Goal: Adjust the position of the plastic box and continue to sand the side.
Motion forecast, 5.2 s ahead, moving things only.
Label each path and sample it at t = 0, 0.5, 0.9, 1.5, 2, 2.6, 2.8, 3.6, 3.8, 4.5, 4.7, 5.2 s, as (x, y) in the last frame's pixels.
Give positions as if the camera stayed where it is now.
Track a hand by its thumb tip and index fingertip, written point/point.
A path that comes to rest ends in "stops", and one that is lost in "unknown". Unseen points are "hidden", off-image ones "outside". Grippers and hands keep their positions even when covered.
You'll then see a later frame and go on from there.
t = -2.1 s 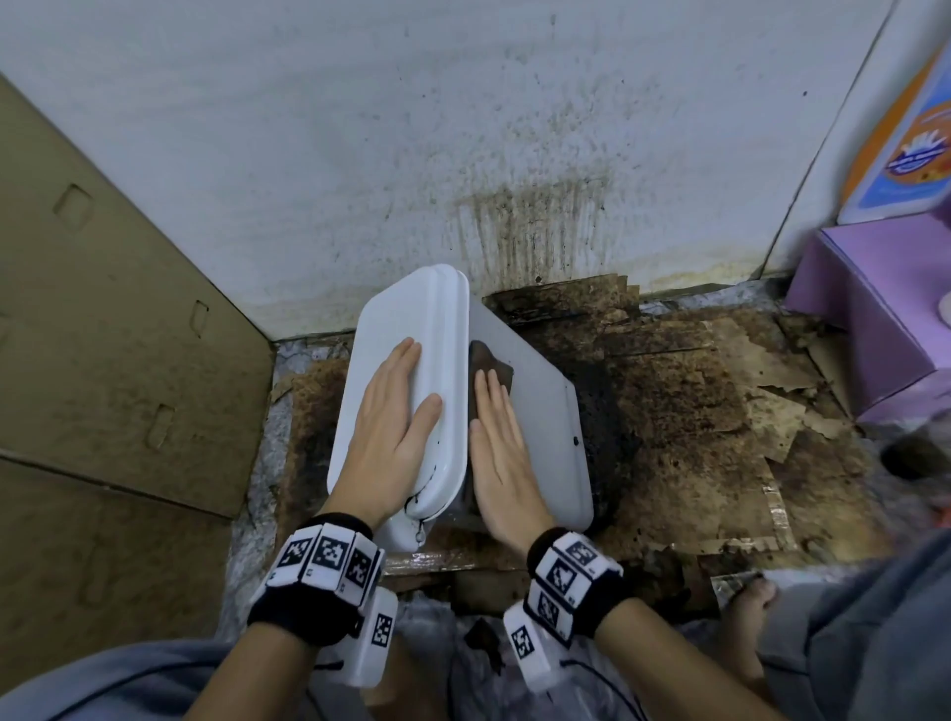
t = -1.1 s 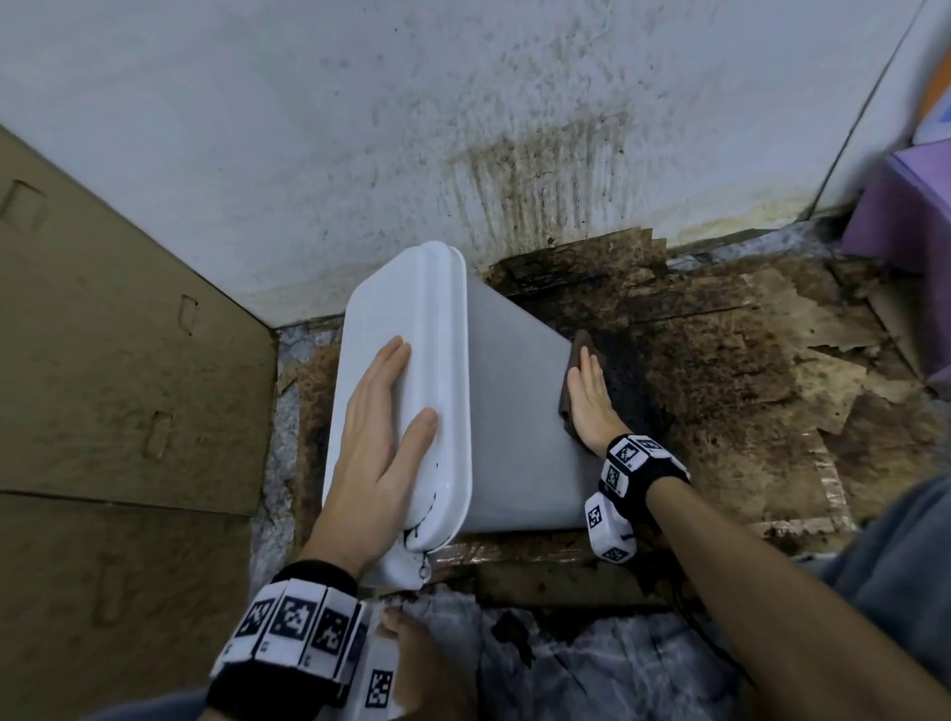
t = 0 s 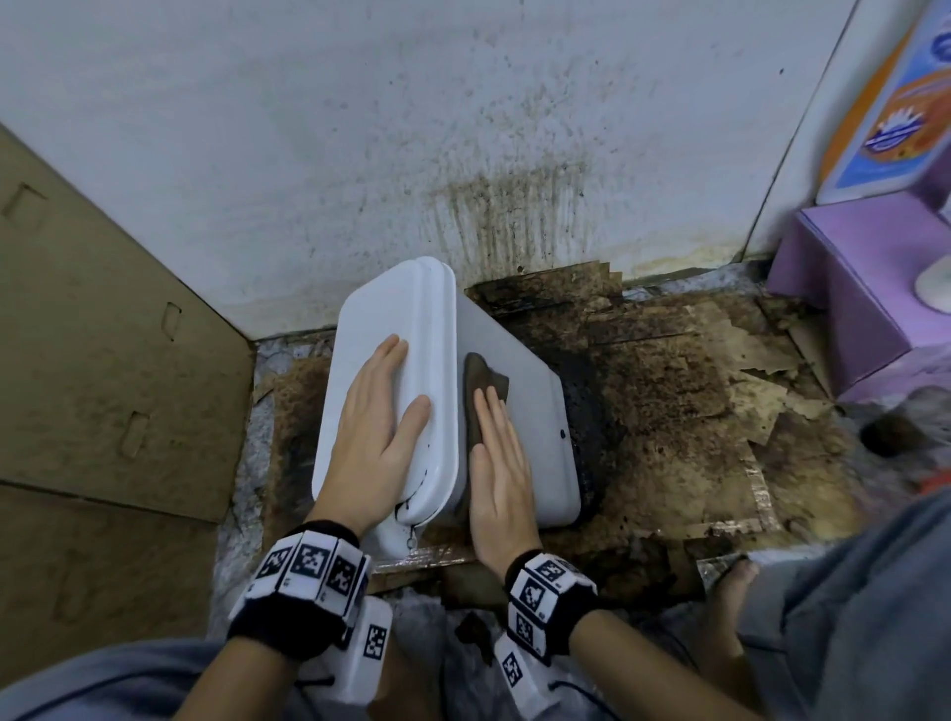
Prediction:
grey plastic box with white lid: (443, 401) (434, 405) (433, 407) (431, 403) (425, 402) (436, 411) (435, 412) (461, 411) (460, 413) (472, 411) (501, 414) (526, 418)
dark brown folded sandpaper: (481, 389) (549, 450) (516, 433) (535, 434) (550, 467) (501, 421) (524, 416) (536, 441) (534, 403) (560, 426) (595, 413) (628, 402)
left hand: (422, 396)/(403, 343) (409, 397)/(392, 345) (413, 396)/(395, 343) (421, 394)/(402, 342) (417, 394)/(398, 341) (436, 387)/(417, 337) (434, 379)/(429, 334) (489, 384)/(481, 334) (492, 380)/(481, 332) (507, 377)/(501, 328) (470, 369)/(470, 323) (442, 417)/(426, 400)
right hand: (484, 443)/(485, 396) (544, 463)/(553, 435) (508, 463)/(514, 423) (535, 469)/(534, 432) (545, 459)/(557, 442) (503, 448)/(503, 410) (541, 421)/(531, 388) (532, 452)/(545, 402) (523, 402)/(536, 359) (557, 443)/(566, 398) (600, 433)/(602, 393) (637, 409)/(636, 371)

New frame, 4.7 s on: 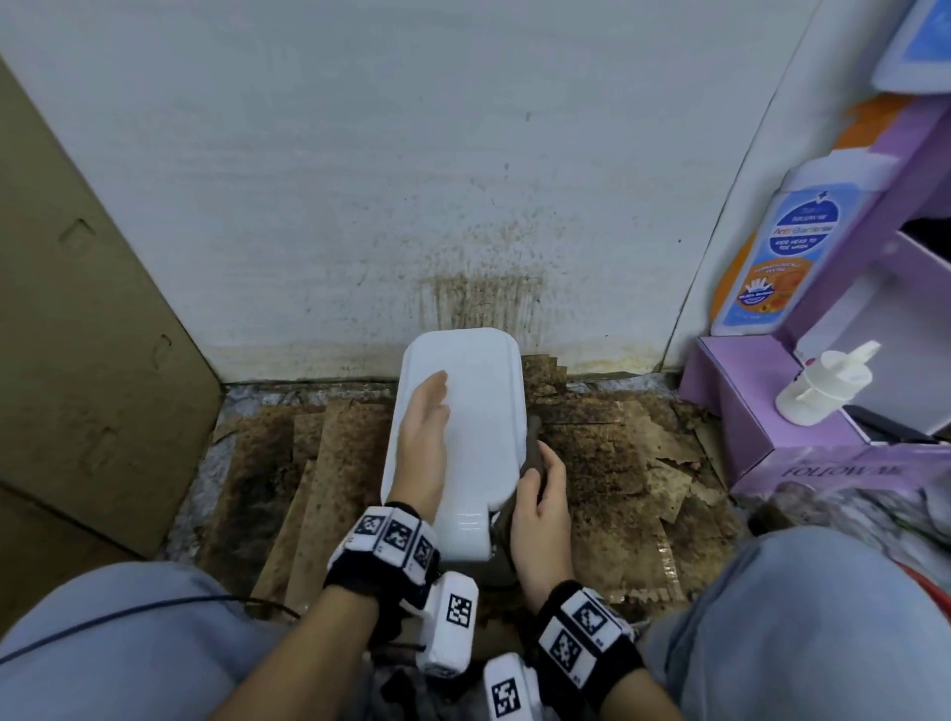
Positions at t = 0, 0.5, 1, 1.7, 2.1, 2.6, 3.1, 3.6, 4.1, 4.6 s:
grey plastic box with white lid: (461, 446) (479, 453) (473, 455) (478, 450) (482, 449) (488, 446) (464, 446) (457, 442) (466, 447) (484, 456)
dark brown folded sandpaper: (532, 453) (556, 447) (507, 423) (530, 411) (555, 444) (545, 477) (515, 464) (551, 362) (563, 370) (612, 432)
left hand: (442, 406)/(446, 373) (414, 442)/(400, 433) (446, 467)/(400, 438) (450, 466)/(408, 437) (428, 438)/(419, 433) (453, 442)/(422, 421) (420, 430)/(381, 418) (409, 449)/(390, 500) (394, 454)/(385, 485) (389, 402)/(386, 432)
right hand: (534, 468)/(538, 439) (562, 452)/(564, 426) (501, 469)/(489, 431) (527, 442)/(530, 403) (543, 433)/(548, 425) (509, 461)/(561, 450) (482, 448)/(535, 441) (540, 335)/(553, 346) (538, 354)/(559, 353) (589, 404)/(620, 414)

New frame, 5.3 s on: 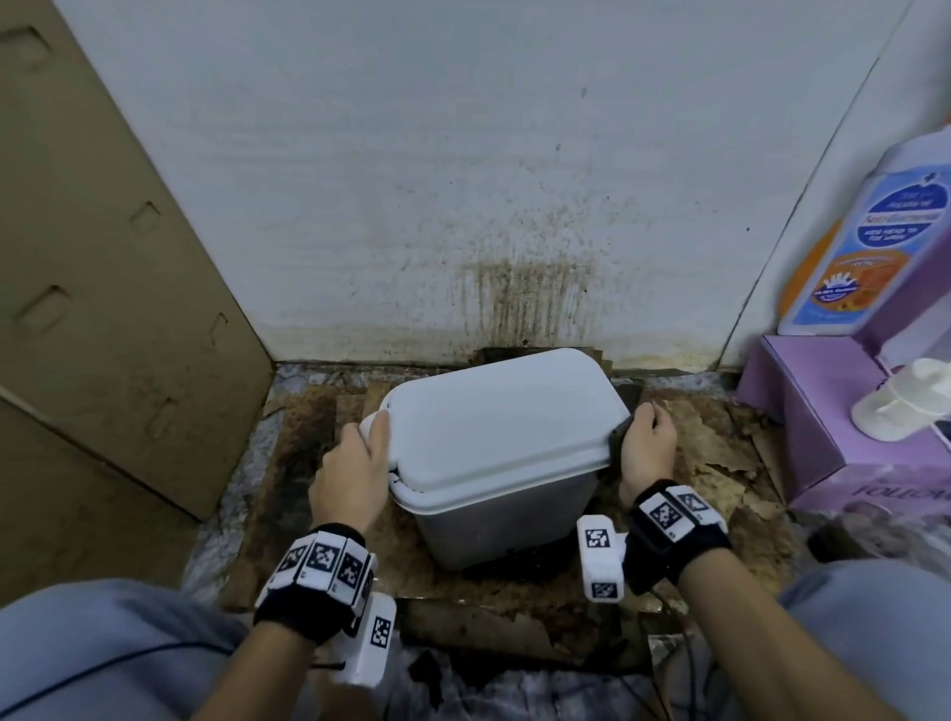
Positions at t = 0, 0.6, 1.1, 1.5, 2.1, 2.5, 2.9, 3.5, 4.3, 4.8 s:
grey plastic box with white lid: (505, 453) (505, 448) (504, 459) (462, 441) (423, 430) (422, 428) (396, 422) (398, 430) (398, 428) (389, 430)
dark brown folded sandpaper: (621, 439) (629, 395) (639, 445) (590, 407) (500, 357) (486, 366) (531, 432) (452, 361) (506, 423) (443, 388)
left hand: (382, 412)/(372, 445) (386, 408)/(385, 428) (389, 388)/(384, 388) (519, 375)/(509, 346) (472, 354)/(467, 320) (445, 353)/(439, 313) (414, 347)/(411, 310) (411, 347)/(404, 309) (403, 348)/(399, 310) (405, 353)/(401, 314)
right hand: (647, 406)/(638, 401) (608, 375)/(618, 376) (645, 418)/(646, 409) (594, 395)/(583, 381) (509, 382)/(511, 354) (482, 404)/(487, 369) (527, 449)/(533, 429) (450, 392)/(452, 356) (502, 442)/(509, 414) (461, 376)/(456, 352)

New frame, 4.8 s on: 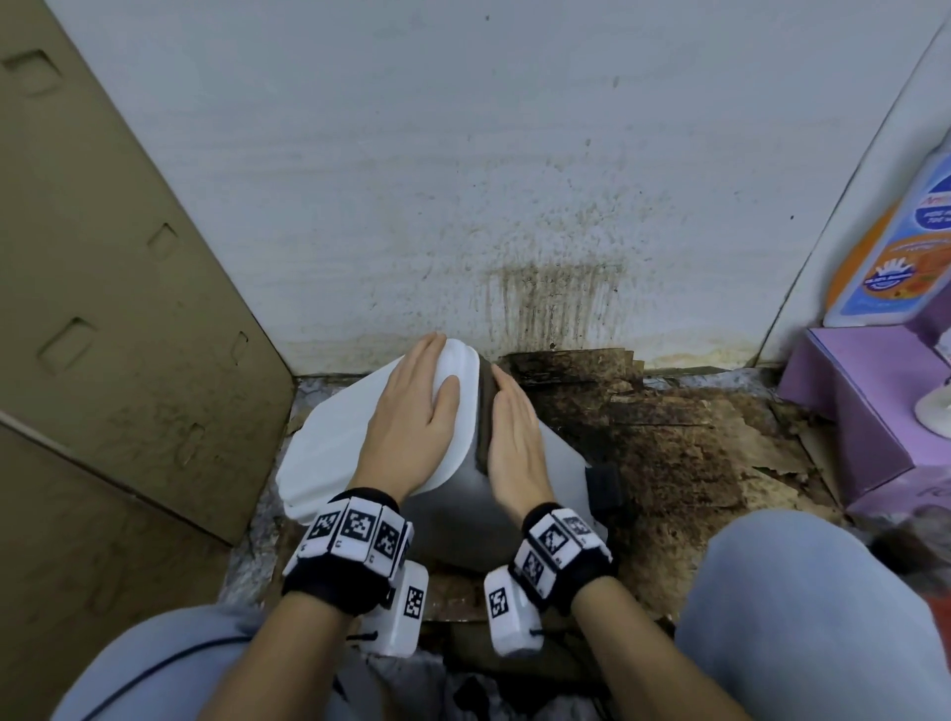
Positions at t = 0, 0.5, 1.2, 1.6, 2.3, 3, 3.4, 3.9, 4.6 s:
grey plastic box with white lid: (434, 458) (435, 456) (444, 453) (452, 452) (446, 453) (441, 455) stops
dark brown folded sandpaper: (486, 409) (551, 449) (504, 390) (549, 443) (536, 431) (506, 409) (558, 445) (535, 424) (527, 442)
left hand: (447, 375)/(439, 332) (447, 376)/(438, 334) (463, 364)/(456, 326) (473, 362)/(461, 324) (462, 363)/(449, 323) (458, 368)/(443, 325) (457, 369)/(443, 328) (448, 367)/(438, 326) (443, 368)/(429, 328)
right hand: (506, 396)/(497, 368) (562, 442)/(562, 428) (499, 435)/(502, 390) (554, 480)/(555, 442) (528, 461)/(540, 426) (516, 404)/(518, 378) (564, 451)/(568, 431) (536, 435)/(543, 408) (535, 485)/(534, 441)

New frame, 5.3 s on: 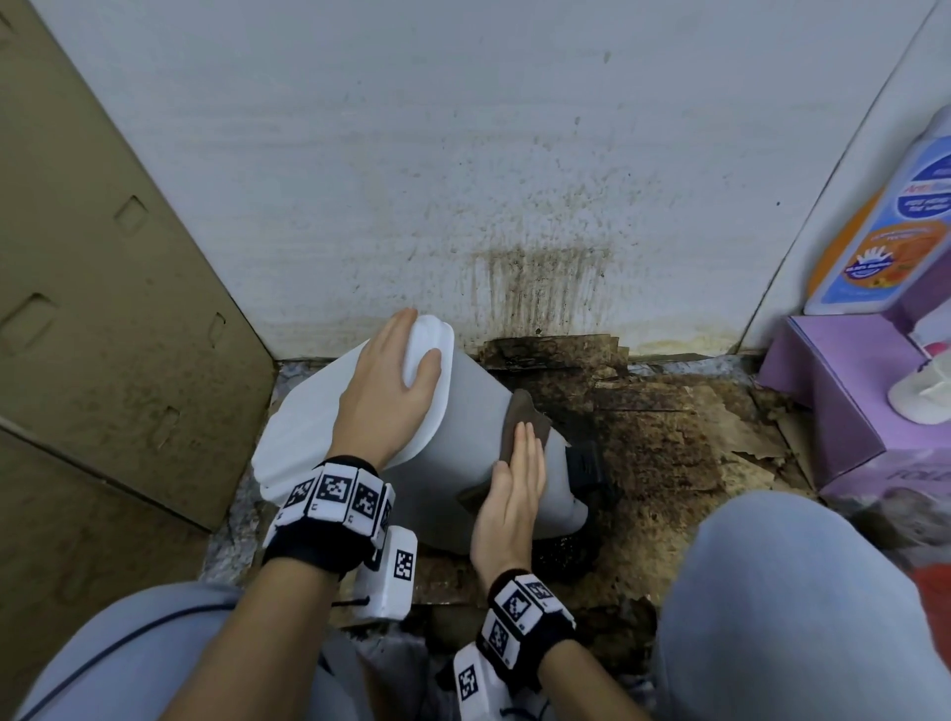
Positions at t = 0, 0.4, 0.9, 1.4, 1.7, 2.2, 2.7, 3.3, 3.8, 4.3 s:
grey plastic box with white lid: (416, 439) (415, 438) (413, 442) (418, 440) (420, 442) (420, 441) (467, 448) (532, 460) (536, 459) (544, 443)
dark brown folded sandpaper: (519, 425) (474, 379) (550, 431) (476, 381) (472, 380) (475, 384) (575, 361) (661, 393) (678, 404) (680, 447)
left hand: (428, 346)/(412, 303) (428, 349)/(410, 305) (427, 352)/(412, 307) (434, 347)/(420, 306) (429, 348)/(418, 309) (433, 328)/(444, 303) (425, 337)/(443, 312) (444, 415)/(385, 414) (468, 425)/(383, 405) (460, 400)/(372, 372)
right hand: (508, 464)/(520, 425) (472, 417)/(476, 374) (540, 444)/(549, 427) (469, 409)/(479, 373) (470, 413)/(467, 378) (493, 334)/(487, 317) (566, 368)/(571, 342) (621, 397)/(662, 371) (626, 399)/(673, 378) (621, 434)/(694, 429)

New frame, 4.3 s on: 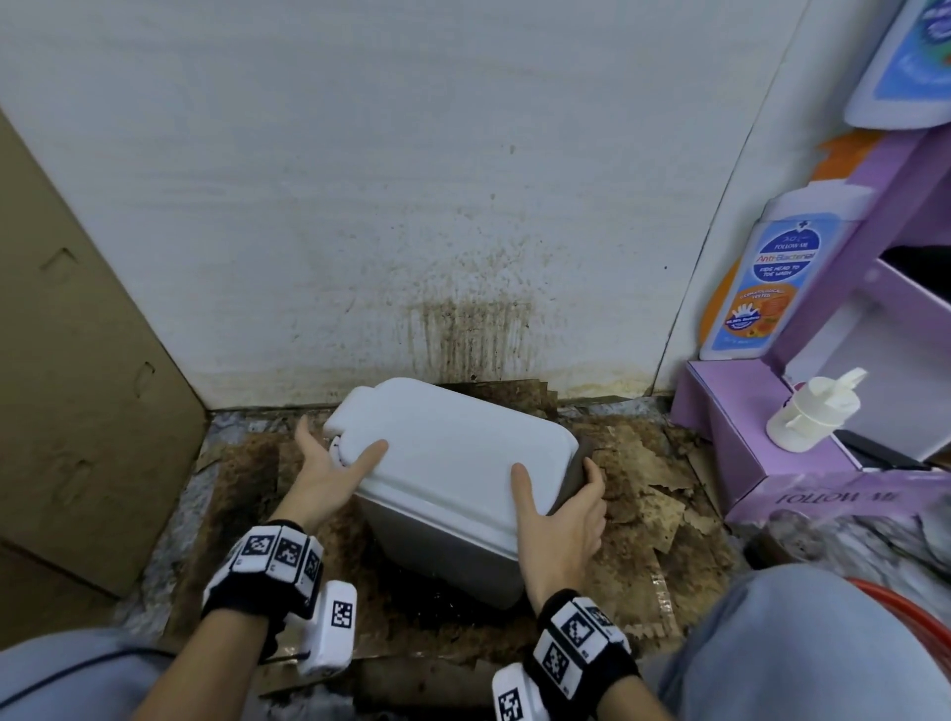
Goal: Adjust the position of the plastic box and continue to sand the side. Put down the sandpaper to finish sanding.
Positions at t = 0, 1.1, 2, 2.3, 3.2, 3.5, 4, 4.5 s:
dark brown folded sandpaper: (574, 476) (567, 444) (540, 455) (540, 465) (452, 437) (447, 460) (461, 481) (479, 477)
left hand: (381, 441)/(299, 417) (444, 470)/(395, 470) (453, 462)/(409, 486) (456, 468)/(401, 467) (395, 451)/(393, 449) (381, 449)/(395, 448) (410, 469)/(393, 472) (425, 464)/(420, 483)
right hand: (521, 466)/(588, 460) (533, 445)/(571, 433) (506, 446)/(524, 430) (503, 462)/(536, 443) (459, 466)/(451, 432) (425, 493)/(408, 457) (512, 491)/(543, 465) (526, 473)/(529, 481)

